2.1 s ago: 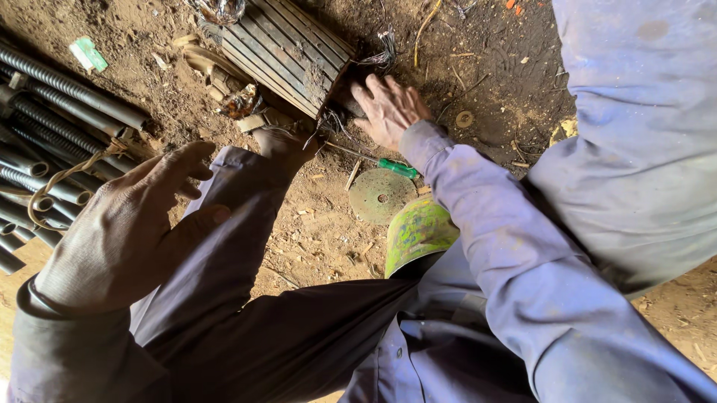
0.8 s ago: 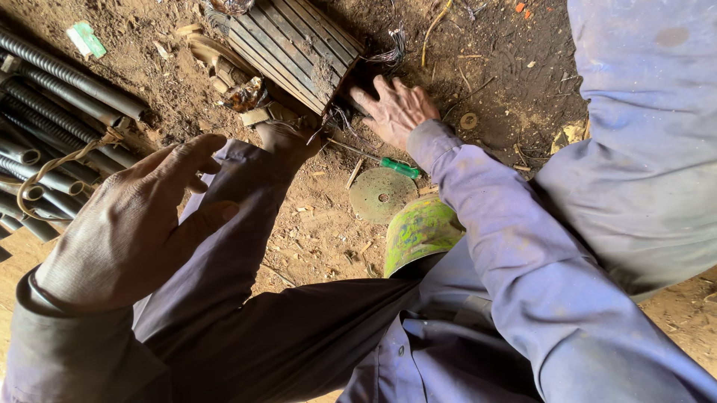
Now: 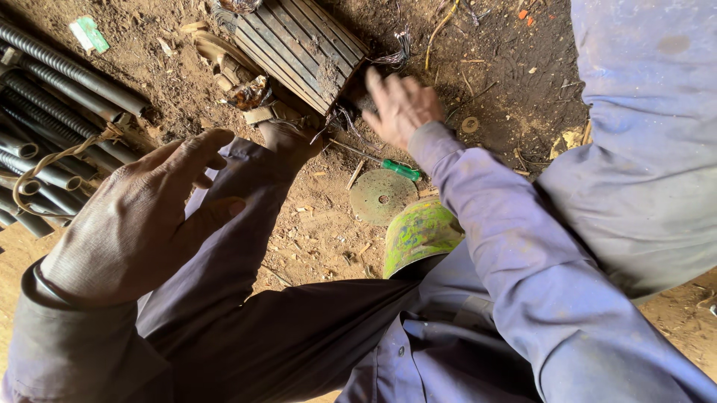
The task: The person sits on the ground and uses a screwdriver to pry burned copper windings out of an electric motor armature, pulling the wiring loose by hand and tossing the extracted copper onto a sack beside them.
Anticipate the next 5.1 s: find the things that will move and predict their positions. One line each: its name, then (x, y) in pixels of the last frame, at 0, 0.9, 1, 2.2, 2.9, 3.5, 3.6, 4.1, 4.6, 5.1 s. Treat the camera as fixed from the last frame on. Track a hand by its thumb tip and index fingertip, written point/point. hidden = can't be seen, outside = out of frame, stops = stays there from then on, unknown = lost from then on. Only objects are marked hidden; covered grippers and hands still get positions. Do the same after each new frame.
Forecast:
electric motor armature with steel shaft: (303, 49) (303, 41) (304, 38) (302, 36) (301, 22) (304, 30) (304, 30) (306, 32) (305, 41) (305, 42)
left hand: (239, 207)/(228, 137) (247, 194)/(246, 125) (244, 193)/(246, 124) (232, 203)/(234, 139) (308, 93)/(279, 31) (305, 89)/(278, 28) (307, 88)/(280, 27) (308, 88)/(280, 26) (306, 90)/(279, 37) (305, 93)/(279, 33)
right hand: (369, 114)/(371, 77) (406, 135)/(416, 126) (416, 122)/(421, 117) (453, 41)/(459, 36) (452, 53)/(453, 23) (373, 55)/(409, 18) (374, 58)/(410, 18) (394, 23)/outside outside outside

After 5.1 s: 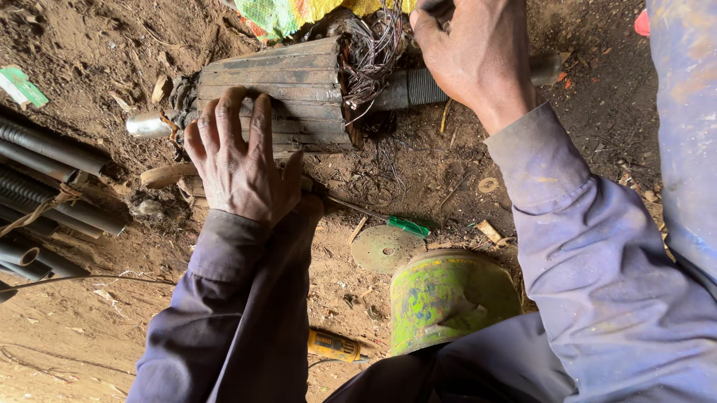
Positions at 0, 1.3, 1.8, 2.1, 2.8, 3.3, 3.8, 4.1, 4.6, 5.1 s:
bunch of burned copper wire strands: hidden (384, 107) (386, 116) (396, 91) hidden hidden hidden (417, 84) (416, 113) (391, 135)
left hand: (296, 155)/(261, 95) (276, 402)/(267, 325) outside/(305, 347) outside/(300, 351) outside/(300, 342) outside/(300, 337) outside/(309, 343) outside/(313, 356) outside/(311, 351) outside/(308, 351)
right hand: (422, 17)/(429, 17) (405, 119)/(415, 129) (395, 125)/(400, 135) (416, 95)/(424, 105) (405, 113)/(401, 124) (404, 113)/(410, 115) (394, 130)/(388, 138) (417, 91)/(409, 96) (410, 107)/(409, 124) (384, 124)/(387, 142)

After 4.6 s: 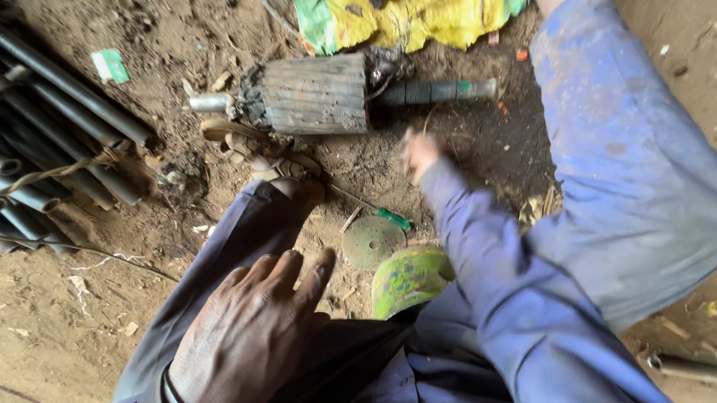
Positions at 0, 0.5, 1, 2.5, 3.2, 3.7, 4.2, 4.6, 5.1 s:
bunch of burned copper wire strands: (404, 139) (384, 151) (377, 128) (384, 145) (451, 113) hidden hidden hidden hidden
left hand: (323, 318)/(323, 256) (316, 309)/(324, 249) (324, 317)/(333, 260) (318, 308)/(337, 247) (322, 313)/(340, 254) (330, 323)/(348, 268) (328, 330)/(349, 271) (334, 335)/(345, 273) (333, 339)/(347, 279)
right hand: (400, 135)/(399, 146) (380, 143)/(381, 156) (389, 134)/(385, 146) (394, 143)/(387, 158) (447, 105)/(437, 122) (439, 25)/(444, 45) (398, 130)/(401, 126) (396, 141)/(398, 148) (443, 119)/(425, 128)

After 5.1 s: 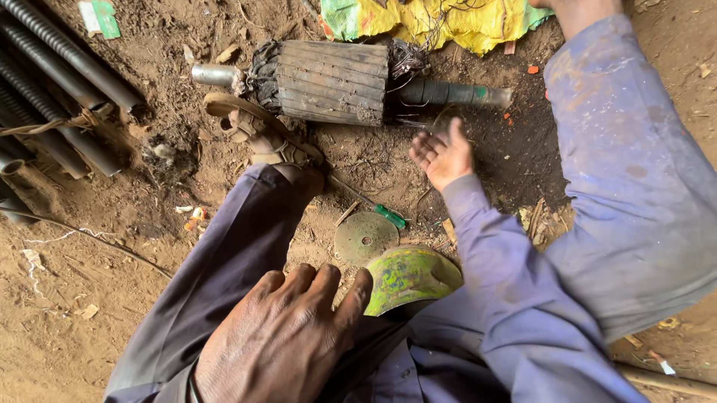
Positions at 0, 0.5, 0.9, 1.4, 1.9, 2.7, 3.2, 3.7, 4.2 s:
left hand: (337, 333)/(355, 272) (337, 342)/(351, 275) (339, 342)/(355, 277) (332, 344)/(346, 279) (325, 341)/(342, 278) (327, 324)/(348, 263) (335, 317)/(350, 270) (325, 319)/(350, 266) (334, 341)/(357, 279)
right hand: (448, 123)/(429, 130) (393, 120)/(390, 124) (379, 173)/(380, 162) (381, 171)/(379, 170) (459, 119)/(469, 114) (452, 119)/(462, 111) (466, 138)/(466, 140) outside (461, 119)/(477, 114)

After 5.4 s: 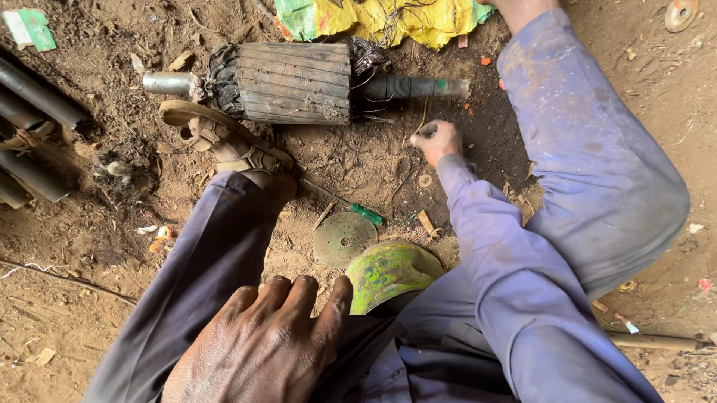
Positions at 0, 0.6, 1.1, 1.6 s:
left hand: (313, 337)/(332, 277) (319, 343)/(341, 285) (325, 344)/(344, 296) (320, 342)/(342, 282)
right hand: (413, 137)/(419, 133) (401, 127)/(402, 123) (391, 123)/(394, 116) (381, 155)/(384, 153)

